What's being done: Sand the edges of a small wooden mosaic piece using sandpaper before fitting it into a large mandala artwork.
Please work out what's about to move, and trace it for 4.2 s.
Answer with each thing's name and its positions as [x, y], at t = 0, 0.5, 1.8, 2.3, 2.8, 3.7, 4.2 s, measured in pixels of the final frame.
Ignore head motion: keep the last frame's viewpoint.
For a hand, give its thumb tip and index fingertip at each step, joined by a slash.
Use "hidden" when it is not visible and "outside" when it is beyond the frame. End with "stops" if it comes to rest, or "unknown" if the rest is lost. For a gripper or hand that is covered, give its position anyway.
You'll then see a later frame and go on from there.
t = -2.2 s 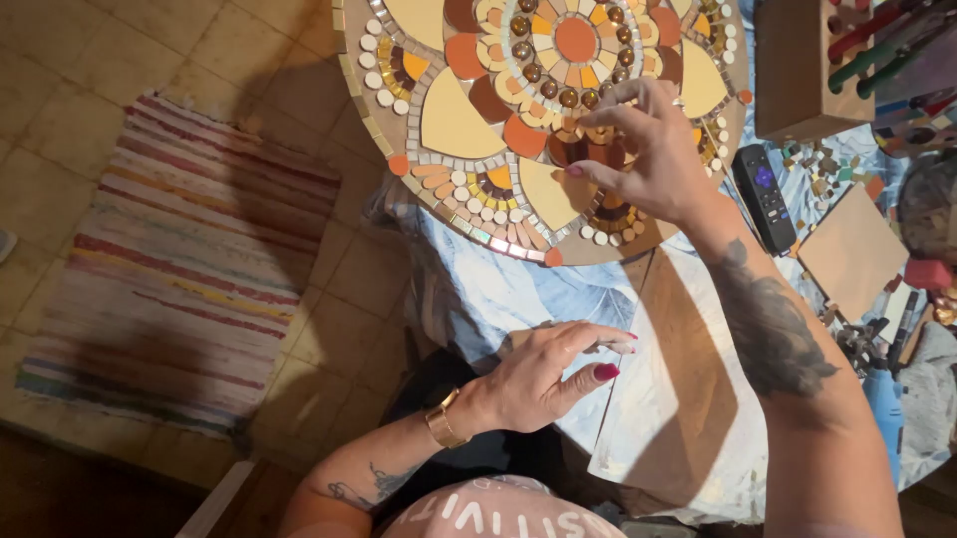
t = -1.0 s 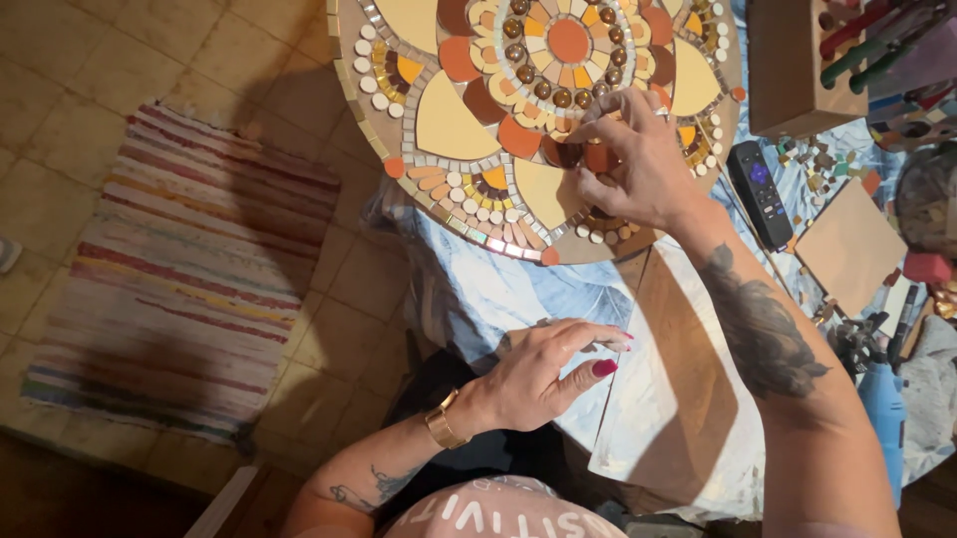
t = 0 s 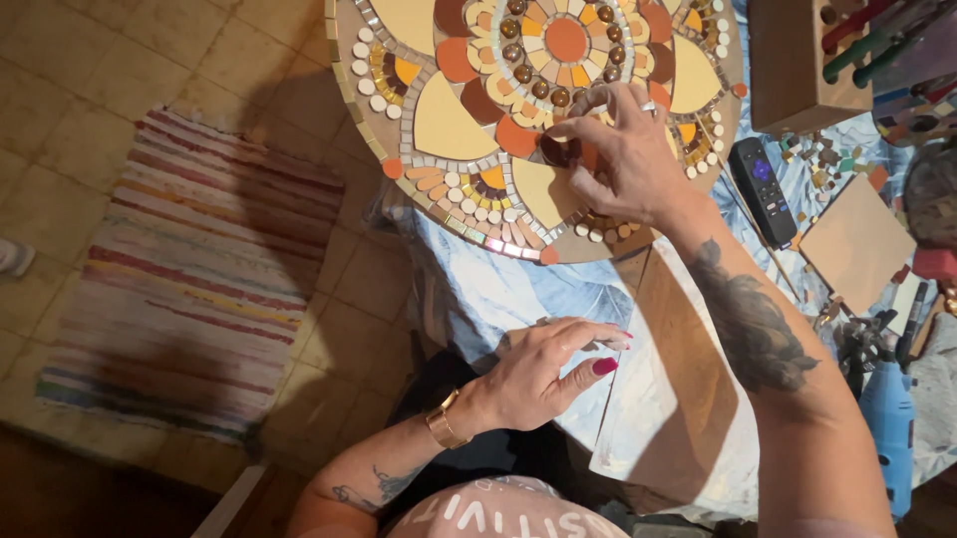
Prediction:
left hand: [609, 365]/[621, 339] [611, 365]/[622, 344] [610, 370]/[622, 347] [605, 371]/[619, 347] [604, 374]/[617, 348] [606, 375]/[619, 349] [604, 383]/[621, 358]
right hand: [578, 172]/[559, 133] [588, 175]/[552, 128] [557, 224]/[565, 164] [559, 233]/[550, 156] [549, 233]/[550, 154] [551, 232]/[553, 158] [565, 225]/[555, 154]

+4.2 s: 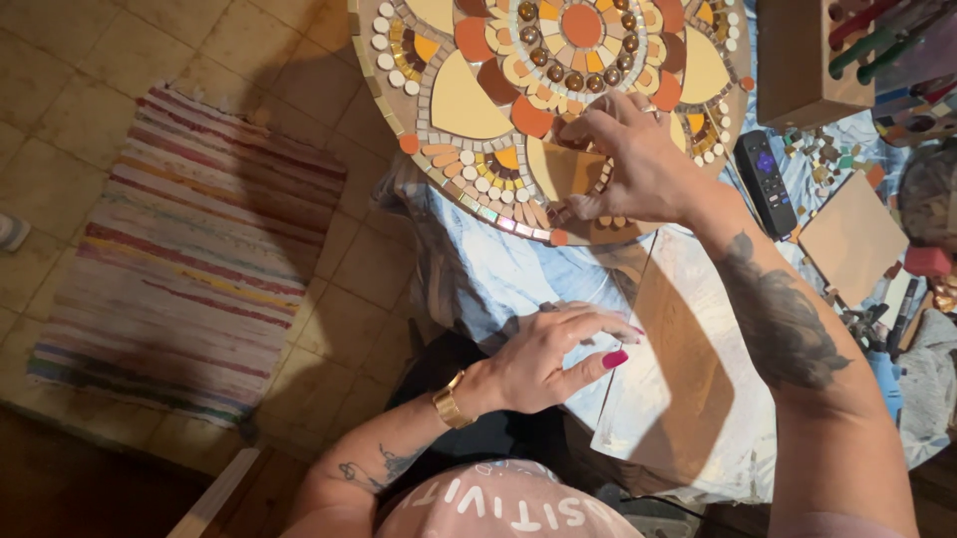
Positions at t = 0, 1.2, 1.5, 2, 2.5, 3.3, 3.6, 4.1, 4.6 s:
yellow petal-shaped wooden mosaic piece: [562, 170] [563, 170] [564, 169] [564, 170] [564, 168] [583, 181] [659, 240] [779, 388] [749, 364]
left hand: [617, 359]/[634, 338] [599, 363]/[615, 338] [602, 357]/[616, 333] [543, 232]/[547, 214] [534, 212]/[553, 192] [558, 220]/[573, 189] [627, 318]/[660, 286] [774, 458]/[766, 406] [722, 389]/[714, 393]
right hand: [578, 212]/[571, 142] [588, 205]/[570, 140] [578, 213]/[570, 141] [581, 214]/[570, 142] [577, 215]/[573, 145] [609, 188]/[606, 120] [706, 240]/[700, 221] [834, 401]/[827, 368] [718, 390]/[739, 391]

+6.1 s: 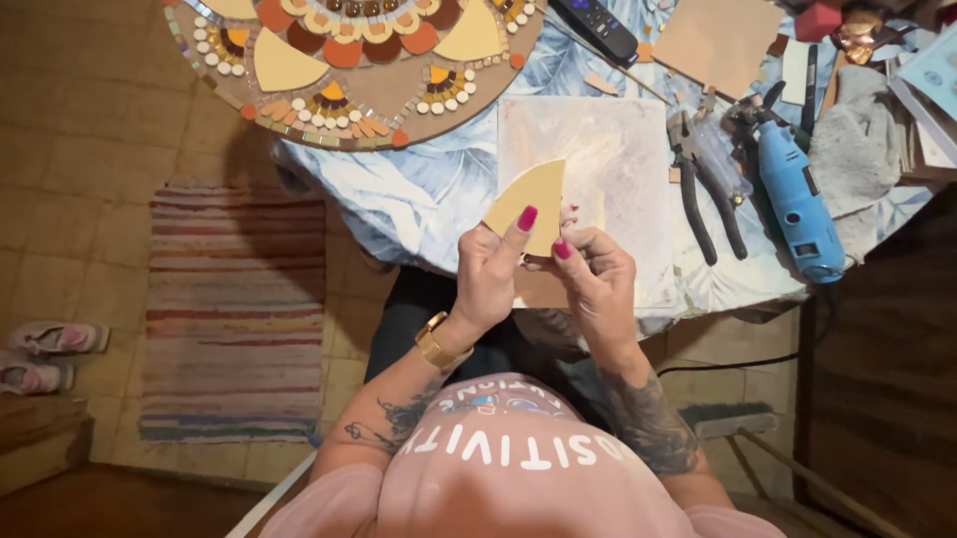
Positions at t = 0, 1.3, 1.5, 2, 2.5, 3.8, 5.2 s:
yellow petal-shaped wooden mosaic piece: [531, 209] [546, 223] [543, 220] [548, 221] [549, 211] [585, 228] [578, 220]
left hand: [530, 211]/[547, 236] [544, 227]/[563, 239] [542, 224]/[565, 245] [545, 223]/[566, 243] [535, 227]/[552, 238] [525, 199]/[564, 217] [566, 241]/[559, 239]
right hand: [559, 239]/[555, 244] [568, 247]/[571, 263] [571, 249]/[565, 259] [572, 249]/[574, 260] [571, 259]/[574, 240] [622, 258]/[624, 259] [586, 222]/[605, 211]

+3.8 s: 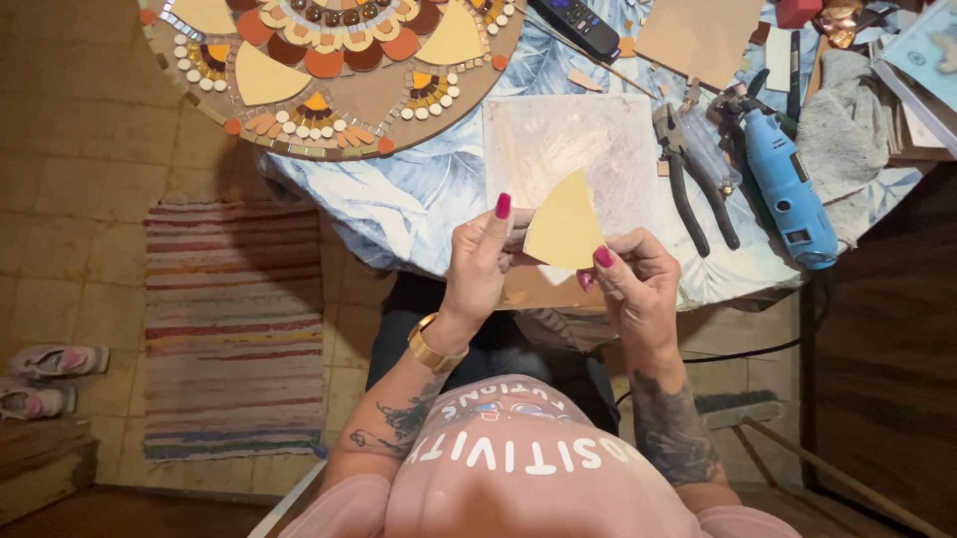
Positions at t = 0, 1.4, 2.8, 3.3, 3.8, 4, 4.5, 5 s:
yellow petal-shaped wooden mosaic piece: [565, 226] [557, 218] [563, 220] [573, 226] [610, 175] [623, 105] [660, 154] [688, 146]
left hand: [501, 200]/[543, 215] [547, 240]/[540, 237] [539, 251]/[538, 250] [544, 288]/[516, 210] [544, 293]/[519, 212] [539, 288]/[514, 214] [537, 294]/[518, 219] [536, 300]/[519, 222]
right hand: [604, 254]/[607, 254] [566, 220]/[584, 208] [557, 216]/[571, 187] [578, 240]/[578, 212] [620, 172]/[624, 155] [620, 89]/[619, 77] [673, 133]/[673, 131] [700, 120]/[704, 123]

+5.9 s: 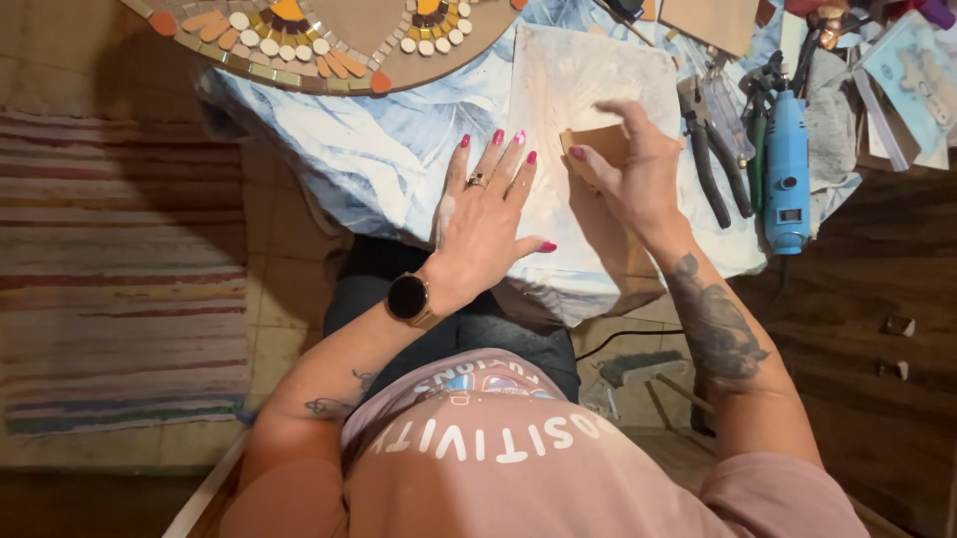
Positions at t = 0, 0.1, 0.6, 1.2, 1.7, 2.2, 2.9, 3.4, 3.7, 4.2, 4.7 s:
yellow petal-shaped wooden mosaic piece: [595, 149] [594, 151] [628, 240] [585, 175] [554, 84] [628, 242] [627, 242] [553, 90] [638, 265] [662, 264] [573, 176]
right hand: [571, 153]/[597, 103] [570, 154]/[586, 120] [616, 250]/[626, 228] [583, 172]/[588, 153] [547, 78]/[561, 58] [624, 241]/[630, 225] [626, 245]/[627, 228] [548, 89]/[559, 75] [654, 276]/[650, 250] [644, 258]/[653, 232] [567, 173]/[576, 166]

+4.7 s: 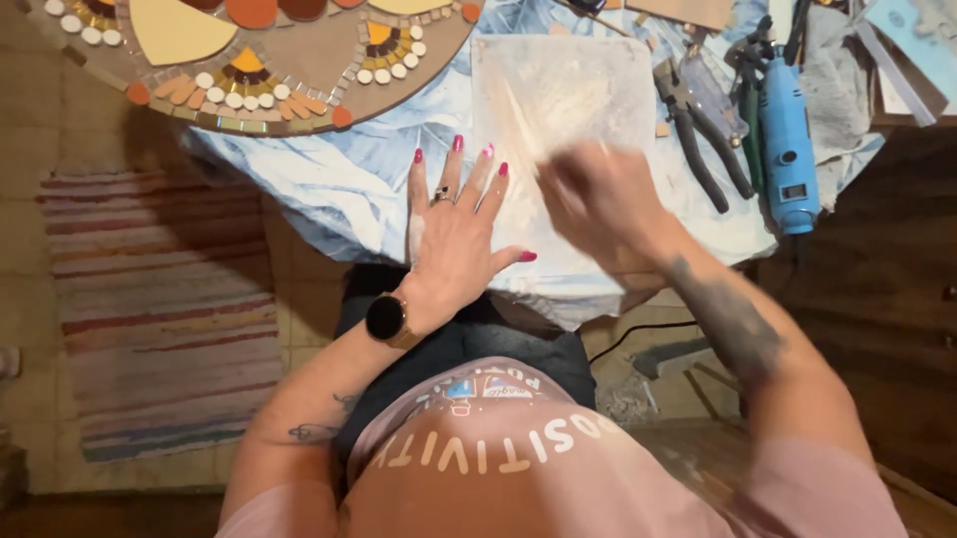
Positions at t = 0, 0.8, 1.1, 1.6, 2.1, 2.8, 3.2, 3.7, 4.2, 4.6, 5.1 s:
yellow petal-shaped wooden mosaic piece: [550, 179] [571, 160] [585, 181] [608, 213] [566, 180] [665, 266] [624, 219] [601, 209] [565, 170] [542, 161] [618, 234]
right hand: [543, 176]/[552, 168] [575, 143]/[591, 145] [511, 55]/[526, 58] [618, 203]/[623, 192] [574, 180]/[569, 166] [649, 260]/[653, 234] [633, 199]/[627, 184] [604, 221]/[597, 183] [561, 183]/[568, 147] [544, 179]/[544, 144] [625, 258]/[620, 209]

